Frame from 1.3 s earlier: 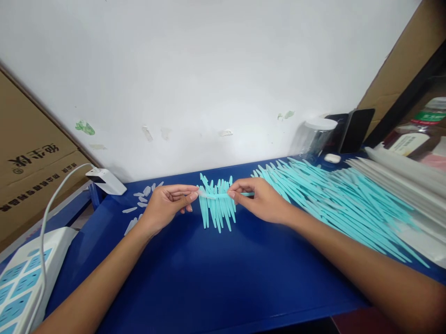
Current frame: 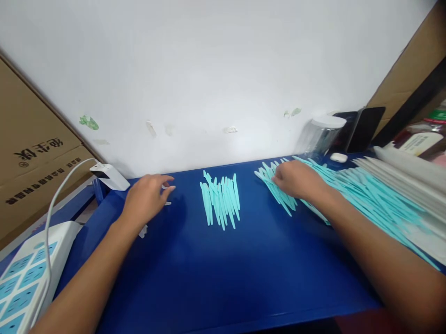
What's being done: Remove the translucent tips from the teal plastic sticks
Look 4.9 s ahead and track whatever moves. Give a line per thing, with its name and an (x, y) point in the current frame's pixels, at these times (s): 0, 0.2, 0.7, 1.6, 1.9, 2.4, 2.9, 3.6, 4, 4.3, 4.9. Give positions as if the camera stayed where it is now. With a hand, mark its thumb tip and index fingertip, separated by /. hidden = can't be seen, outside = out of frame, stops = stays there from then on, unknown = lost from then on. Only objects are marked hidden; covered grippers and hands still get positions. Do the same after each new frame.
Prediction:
teal plastic stick: hidden (237, 192) (235, 191) (231, 185) (229, 188) (227, 194) (228, 190) hidden hidden hidden hidden
teal plastic stick: hidden hidden hidden hidden hidden hidden hidden hidden (232, 190) (237, 187) (233, 181)
translucent plastic tip: hidden hidden hidden (184, 191) (184, 186) (198, 188) (199, 186) hidden hidden hidden hidden
translucent plastic tip: hidden hidden hidden hidden hidden hidden hidden hidden (167, 180) (171, 181) (179, 181)
left hand: (175, 186)/(174, 180) (165, 189)/(168, 181) (172, 188)/(173, 185) (187, 191)/(182, 193) (189, 183)/(192, 184) (196, 183)/(194, 186) (197, 184)/(194, 186) (167, 182)/(166, 177) (168, 187)/(170, 184) (174, 186)/(177, 183) (184, 181)/(186, 179)
right hand: (275, 176)/(281, 182) (244, 184)/(254, 185) (244, 202)/(250, 204) (240, 192)/(244, 195) (238, 195)/(241, 197) (236, 194)/(237, 199) (236, 190)/(238, 196) (269, 171)/(271, 175) (238, 199)/(246, 197) (244, 193)/(249, 195) (241, 187)/(245, 191)

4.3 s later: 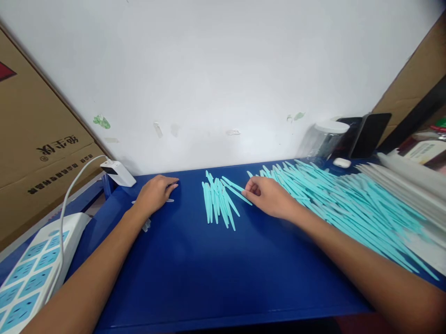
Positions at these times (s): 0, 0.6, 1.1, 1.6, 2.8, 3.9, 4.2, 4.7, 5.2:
teal plastic stick: (239, 195) (239, 195) (239, 195) (239, 195) (239, 195) (239, 195) (236, 192) (241, 192) (238, 182)
translucent plastic tip: (175, 179) (182, 179) (195, 180) (198, 182) (200, 180) hidden hidden hidden hidden
translucent plastic tip: (170, 200) (170, 200) (170, 200) (170, 200) (170, 200) (170, 200) (170, 200) (173, 199) (193, 192)
left hand: (177, 184)/(181, 181) (187, 180)/(189, 178) (194, 180)/(192, 180) (197, 185)/(195, 180) (197, 182)/(197, 184) (158, 180)/(156, 178) (173, 185)/(171, 181) (180, 200)/(174, 201) (197, 190)/(194, 189)
right hand: (244, 193)/(248, 196) (241, 188)/(245, 191) (239, 188)/(242, 192) (238, 188)/(242, 192) (242, 179)/(242, 183) (269, 178)/(272, 183) (239, 198)/(247, 198) (244, 198)/(254, 202) (252, 190)/(254, 192)

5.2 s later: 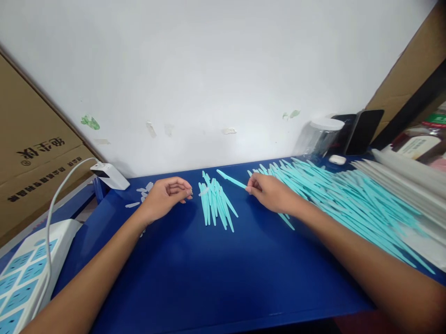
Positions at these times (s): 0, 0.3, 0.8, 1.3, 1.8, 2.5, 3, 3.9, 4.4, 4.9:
teal plastic stick: (236, 182) (233, 181) (226, 185) (224, 189) (225, 189) (224, 190) (224, 190) hidden hidden hidden
teal plastic stick: hidden hidden hidden hidden hidden hidden hidden (229, 202) (228, 197) (232, 193)
translucent plastic tip: (189, 194) (192, 193) (197, 192) (202, 190) (203, 192) (203, 192) (204, 193) hidden hidden hidden
translucent plastic tip: hidden hidden hidden hidden hidden hidden hidden (157, 187) (191, 190) (193, 190)
left hand: (193, 191)/(190, 190) (196, 194)/(201, 187) (199, 197)/(198, 200) (199, 197)/(201, 198) (201, 195)/(204, 196) (199, 192)/(201, 195) (201, 194)/(202, 196) (155, 188)/(161, 186) (192, 190)/(192, 189) (194, 190)/(189, 192)
right hand: (249, 189)/(251, 192) (248, 186)/(248, 189) (243, 189)/(244, 193) (243, 187)/(243, 192) (243, 186)/(243, 191) (243, 185)/(243, 190) (242, 185)/(243, 190) (244, 184)/(254, 189) (233, 207)/(240, 207) (235, 200)/(242, 204)

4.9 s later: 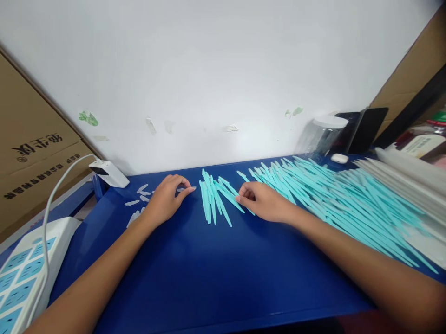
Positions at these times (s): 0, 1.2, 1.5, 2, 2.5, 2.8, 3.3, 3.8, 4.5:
teal plastic stick: (233, 191) (228, 187) (227, 187) (226, 189) (251, 169) hidden hidden hidden hidden
teal plastic stick: hidden hidden hidden hidden (232, 196) (232, 196) (232, 192) (231, 172) (223, 176)
translucent plastic tip: (193, 188) (202, 187) (202, 187) (203, 189) (240, 168) hidden hidden hidden hidden
translucent plastic tip: hidden hidden hidden hidden (183, 190) (182, 190) (185, 188) (185, 185) (193, 179)
left hand: (194, 188)/(190, 190) (199, 188)/(201, 183) (198, 188)/(200, 183) (200, 191)/(201, 187) (175, 185)/(171, 183) (185, 191)/(184, 188) (187, 190)/(189, 187) (189, 183)/(191, 180) (191, 183)/(190, 178)
right hand: (236, 198)/(243, 202) (233, 186)/(226, 189) (233, 186)/(226, 189) (231, 188)/(224, 190) (259, 167)/(256, 172) (244, 179)/(247, 182) (243, 199)/(244, 201) (247, 172)/(246, 176) (241, 172)/(237, 174)

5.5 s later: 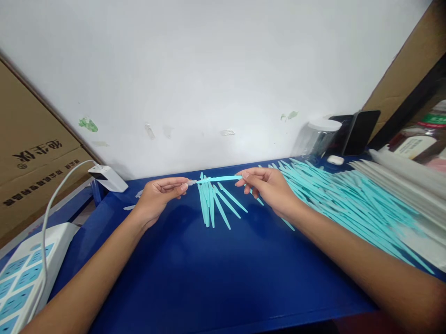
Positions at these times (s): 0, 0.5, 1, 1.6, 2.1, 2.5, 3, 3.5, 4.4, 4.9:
teal plastic stick: (222, 178) (223, 177) (205, 196) (217, 180) (216, 184) (213, 186) (223, 181) hidden hidden hidden
teal plastic stick: (233, 198) (233, 198) (233, 198) (233, 198) (233, 198) (233, 198) (233, 198) (233, 198) (237, 195) (227, 185)
translucent plastic tip: (192, 182) (192, 182) (231, 191) hidden hidden hidden hidden hidden hidden hidden
translucent plastic tip: hidden hidden hidden hidden hidden hidden hidden hidden (159, 203) (182, 186)
left hand: (188, 188)/(188, 180) (189, 189)/(189, 180) (205, 203)/(203, 195) (196, 192)/(196, 186) (201, 197)/(201, 197) (201, 196)/(203, 203) (200, 194)/(202, 199) (166, 186)/(162, 190) (166, 205)/(158, 205) (186, 187)/(188, 183)
right hand: (240, 173)/(237, 177) (242, 173)/(238, 176) (229, 186)/(225, 193) (239, 174)/(235, 176) (236, 177)/(232, 180) (234, 179)/(230, 182) (243, 169)/(240, 174) (272, 173)/(269, 173) (245, 201)/(252, 206) (236, 194)/(239, 197)

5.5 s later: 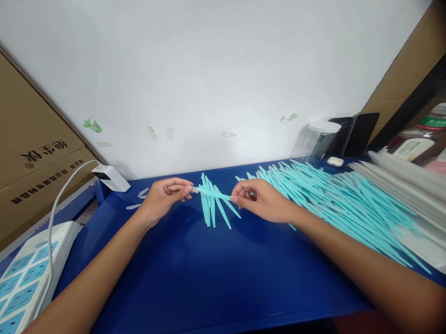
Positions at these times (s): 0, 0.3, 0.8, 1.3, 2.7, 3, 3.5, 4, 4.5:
teal plastic stick: (221, 196) (220, 198) (229, 186) hidden hidden hidden hidden hidden hidden
teal plastic stick: (229, 205) (229, 205) (229, 205) (229, 205) (223, 197) (221, 198) (220, 198) (255, 180) hidden
teal plastic stick: (224, 212) (224, 212) (224, 212) (224, 212) (224, 212) (224, 212) (224, 212) (224, 212) (225, 201)
translucent plastic tip: (195, 189) (196, 191) (212, 180) hidden hidden hidden hidden hidden hidden
translucent plastic tip: hidden hidden hidden (147, 197) (192, 191) (195, 191) (200, 194) hidden hidden
left hand: (193, 189)/(193, 186) (193, 190)/(193, 186) (192, 190)/(191, 179) (150, 200)/(143, 199) (190, 186)/(189, 190) (192, 187)/(191, 190) (197, 190)/(194, 197) (165, 186)/(163, 186) (152, 199)/(146, 199)
right hand: (233, 199)/(236, 205) (233, 201)/(235, 206) (240, 191)/(243, 194) (233, 200)/(242, 200) (237, 203)/(236, 206) (237, 203)/(235, 206) (232, 202)/(231, 206) (253, 187)/(250, 182) (229, 211)/(234, 208)

